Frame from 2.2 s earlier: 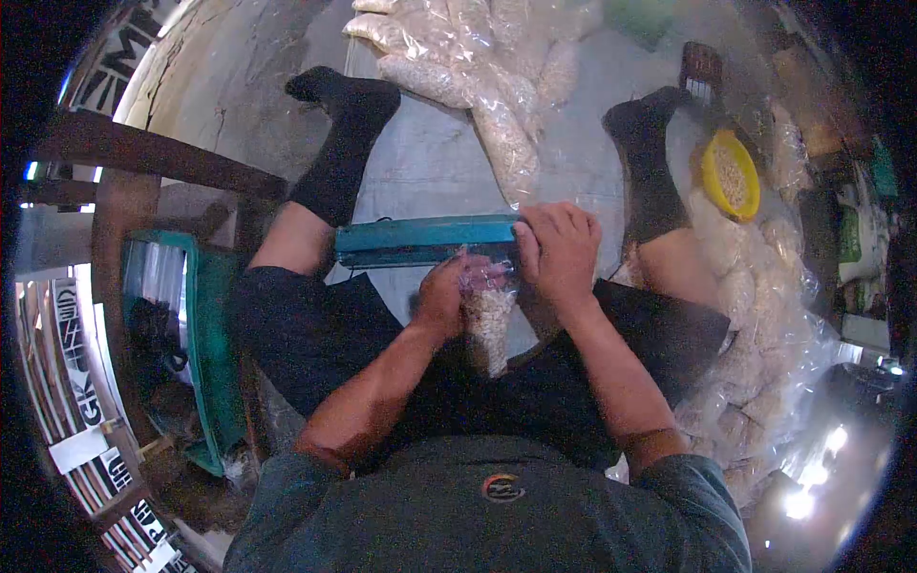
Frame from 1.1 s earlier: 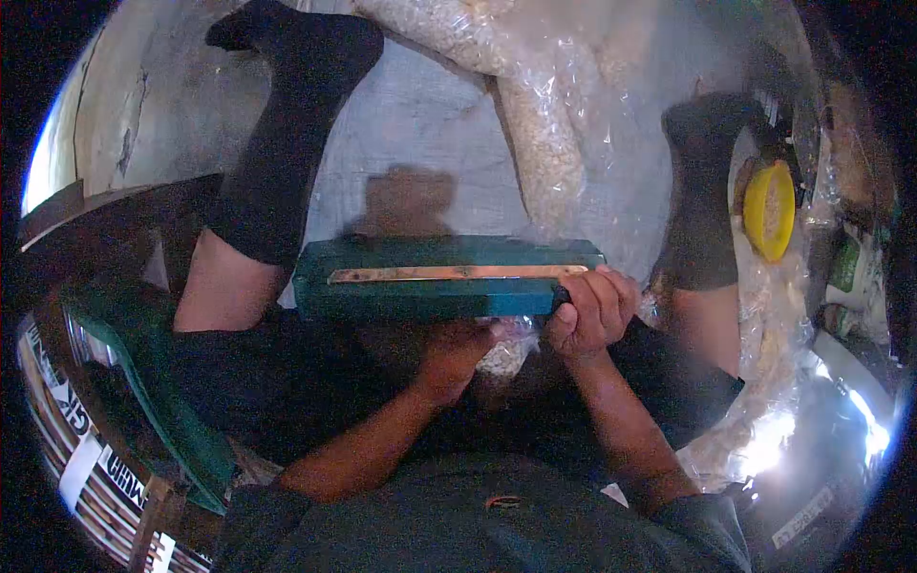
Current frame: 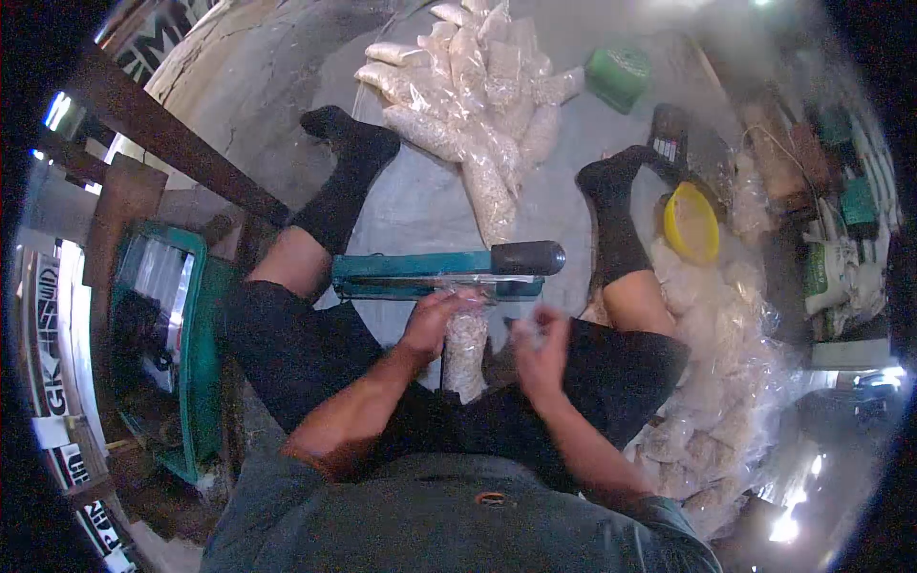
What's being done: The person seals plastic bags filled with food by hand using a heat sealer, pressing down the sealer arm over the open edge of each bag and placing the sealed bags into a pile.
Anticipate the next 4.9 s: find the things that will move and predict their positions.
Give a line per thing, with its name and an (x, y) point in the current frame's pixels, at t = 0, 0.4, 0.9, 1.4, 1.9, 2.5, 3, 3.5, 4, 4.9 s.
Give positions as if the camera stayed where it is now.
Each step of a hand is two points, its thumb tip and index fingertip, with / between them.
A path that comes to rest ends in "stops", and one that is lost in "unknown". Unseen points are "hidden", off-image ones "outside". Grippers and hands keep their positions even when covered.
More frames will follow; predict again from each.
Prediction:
clear bag of soybeans: (466, 344) (470, 356) (459, 383) (477, 398) (346, 408) (351, 464) (352, 439) (338, 450) hidden hidden
clear bag of soybeans: (540, 136) (540, 136) (540, 136) (540, 136) (540, 136) hidden hidden (530, 156) (613, 168) (486, 400)
left hand: (465, 295)/(478, 294) (471, 321)/(486, 326) (442, 391)/(456, 380) (458, 414)/(472, 396) (312, 387)/(347, 372) (336, 533)/(328, 460) (363, 498)/(341, 464) (358, 503)/(337, 475) (315, 568)/(306, 561) (462, 376)/(465, 365)
right hand: (513, 324)/(538, 309) (462, 400)/(471, 354) (458, 405)/(455, 370) (471, 414)/(456, 382) (596, 268)/(570, 261) (540, 198)/(552, 184) (545, 182)/(554, 154) (537, 165)/(542, 153) (650, 126)/(658, 122) (523, 396)/(524, 372)

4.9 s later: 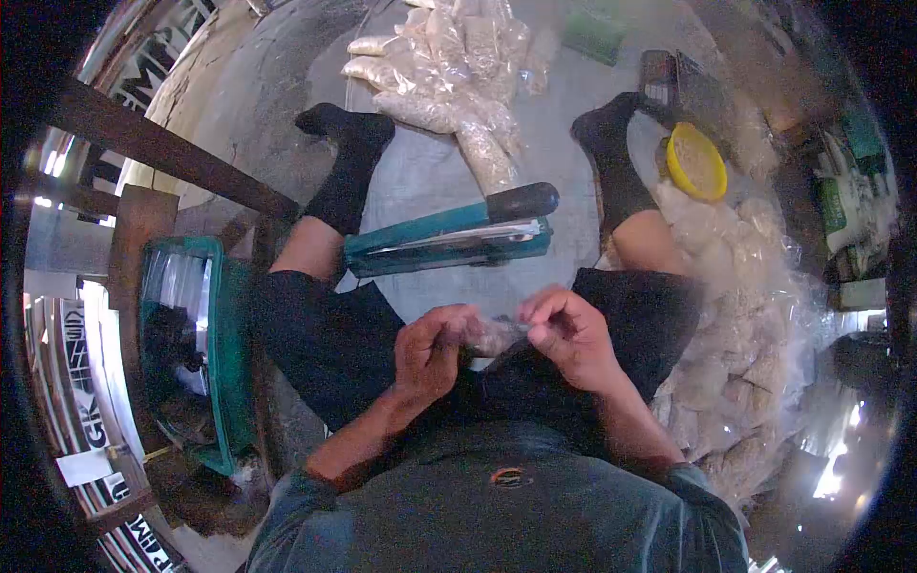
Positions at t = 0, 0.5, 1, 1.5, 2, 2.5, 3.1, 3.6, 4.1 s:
clear bag of soybeans: (490, 338) (487, 331) (496, 332) (498, 344) (493, 335) (498, 313) (477, 299) stops
left hand: (467, 321)/(470, 312) (461, 317)/(461, 308) (464, 317)/(462, 316) (486, 337)/(484, 337) (470, 315)/(472, 311) (469, 288)/(489, 289) (443, 253)/(466, 260) stops
right hand: (529, 333)/(528, 309) (532, 319)/(524, 313) (541, 317)/(534, 311) (538, 331)/(532, 324) (551, 311)/(543, 305) (546, 261)/(541, 264) (499, 231)/(503, 235) (559, 149)/(566, 137) (492, 197)/(497, 191)

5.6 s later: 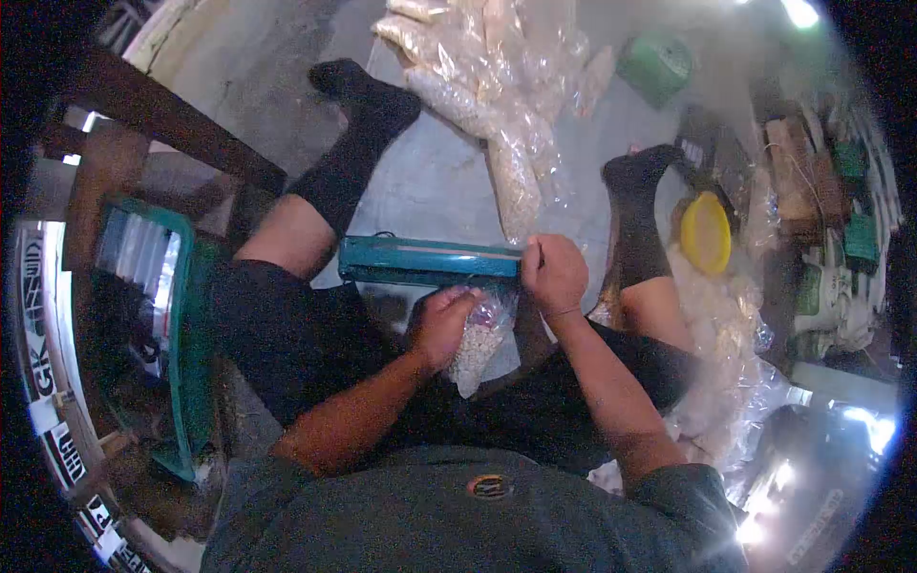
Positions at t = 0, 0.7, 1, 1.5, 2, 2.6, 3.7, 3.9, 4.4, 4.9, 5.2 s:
clear bag of soybeans: (477, 341) (475, 343) (487, 361) (464, 371) hidden hidden hidden hidden hidden hidden hidden
clear bag of soybeans: (543, 155) (543, 155) (543, 155) (543, 155) (552, 160) (639, 196) (506, 417) (509, 419) (534, 428) (513, 427) (516, 421)
left hand: (474, 292)/(485, 300) (474, 295)/(484, 293) (488, 319)/(497, 317) (471, 395)/(475, 368) (336, 538)/(314, 515) (411, 450)/(405, 449) (485, 403)/(477, 399) (472, 398)/(468, 391) (490, 417)/(487, 410) (476, 415)/(472, 409) (503, 430)/(505, 403)
right hand: (531, 243)/(537, 245) (605, 310)/(627, 294) (507, 362)/(513, 337) (551, 403)/(536, 378) (578, 197)/(580, 174) (668, 190)/(667, 177) (551, 426)/(553, 416) (562, 431)/(561, 423) (597, 431)/(593, 424) (557, 432)/(556, 415) (556, 412)/(543, 407)

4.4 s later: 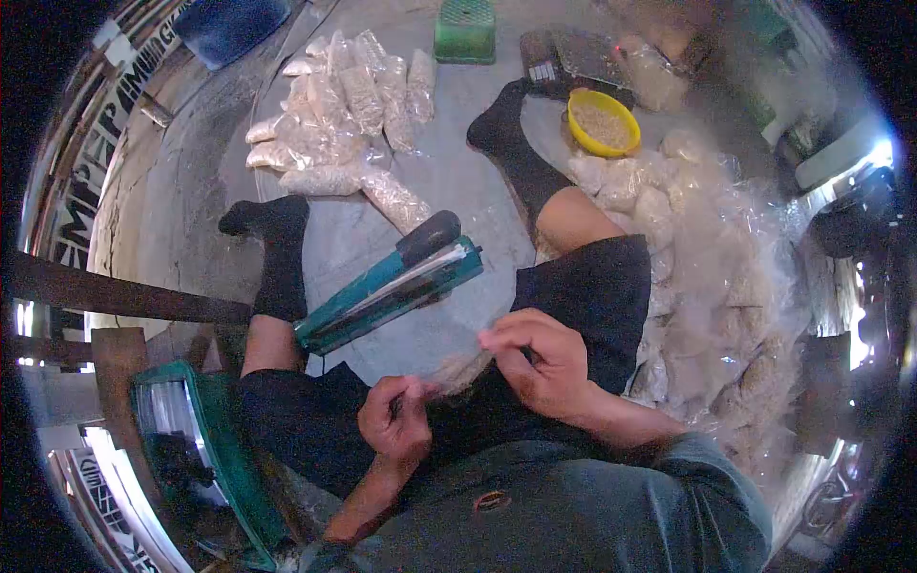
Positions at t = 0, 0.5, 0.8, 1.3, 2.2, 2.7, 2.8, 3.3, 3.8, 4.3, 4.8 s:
teal heat sealer: (387, 286) (387, 286) (387, 286) (387, 286) (367, 287) (375, 295) stops
clear bag of soybeans: (456, 375) (454, 388) (446, 378) (438, 351) (440, 343) (436, 341) (440, 342) (426, 324) (417, 305) (427, 331) (435, 342)
left hand: (414, 384)/(407, 379) (409, 389)/(405, 387) (422, 388)/(424, 367) (393, 319)/(415, 319) (392, 296)/(418, 301) (395, 297)/(415, 303) (397, 300)/(414, 303) (413, 311)/(424, 308) (410, 313)/(423, 309) (410, 304)/(423, 306) (406, 303)/(418, 297)
right hand: (497, 344)/(489, 338) (481, 369)/(474, 354) (473, 351)/(467, 355) (430, 280)/(435, 291) (411, 228)/(414, 205) (426, 255)/(424, 239) (429, 253)/(426, 239) (420, 251)/(427, 239) (422, 253)/(428, 243) (422, 255)/(428, 241) (415, 250)/(412, 235)

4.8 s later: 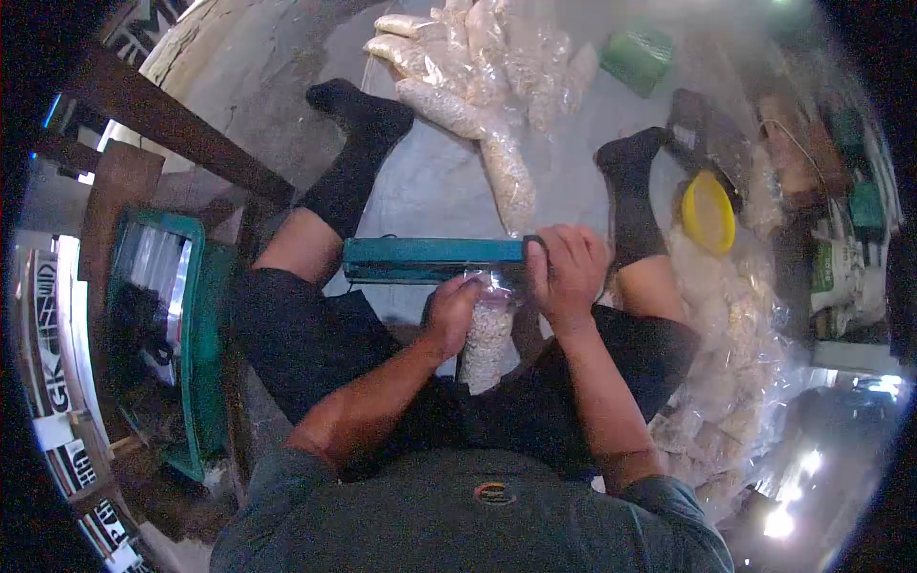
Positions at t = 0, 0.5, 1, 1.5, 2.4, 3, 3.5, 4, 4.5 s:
clear bag of soybeans: (487, 335) (500, 351) (494, 353) (513, 366) (472, 416) (463, 378) (390, 370) outside outside
clear bag of soybeans: (509, 180) (509, 180) (509, 180) (509, 180) (509, 180) (509, 180) (509, 180) (516, 178) (534, 171)
left hand: (480, 283)/(493, 283) (500, 308)/(511, 313) (493, 311)/(507, 316) (507, 344)/(518, 349) (419, 351)/(456, 353) (426, 355)/(427, 334) (403, 369)/(400, 346) (237, 554)/(249, 541) (310, 542)/(309, 548)
right hand: (540, 249)/(545, 234) (508, 369)/(526, 335) (499, 372)/(513, 344) (554, 347)/(555, 311) (490, 440)/(488, 435) (531, 420)/(531, 407) (577, 208)/(581, 208) (536, 202)/(542, 224) (566, 175)/(556, 171)

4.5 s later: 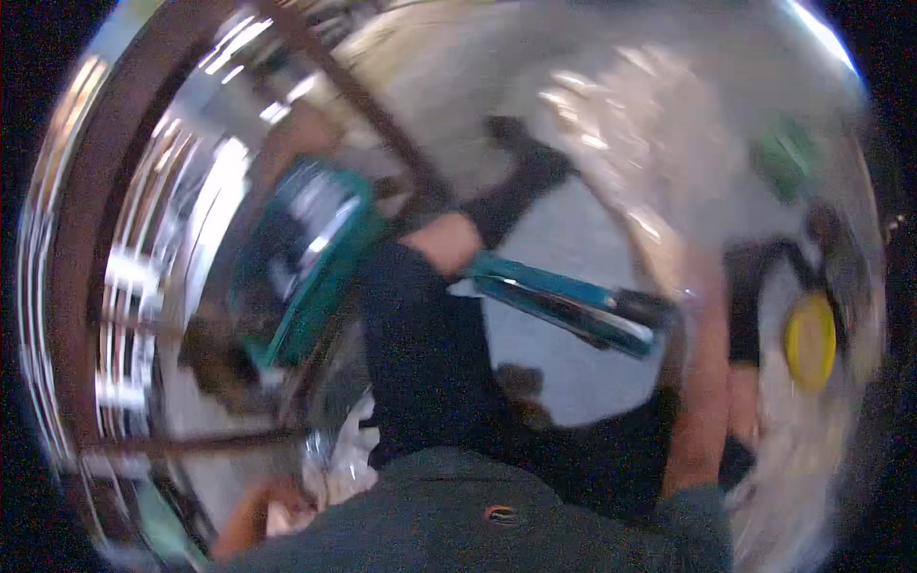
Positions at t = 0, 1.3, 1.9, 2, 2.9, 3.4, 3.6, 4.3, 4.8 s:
clear bag of soybeans: (656, 246) (550, 411) (553, 415) (554, 415) (555, 428) (550, 430) (558, 417) stops
left hand: (313, 470)/(309, 476) (535, 389)/(539, 385) (537, 383)/(541, 382) (537, 383)/(544, 381) (541, 427)/(545, 418) (535, 416)/(531, 409) (547, 400)/(545, 393) (549, 394)/(550, 382) (554, 374)/(559, 364)
right hand: (682, 257)/(675, 251) (589, 417)/(593, 411) (598, 419)/(598, 414) (598, 420)/(597, 415) (580, 432)/(586, 434) (589, 431)/(585, 425) (594, 427)/(595, 418) (607, 413)/(608, 407) (613, 414)/(613, 408)

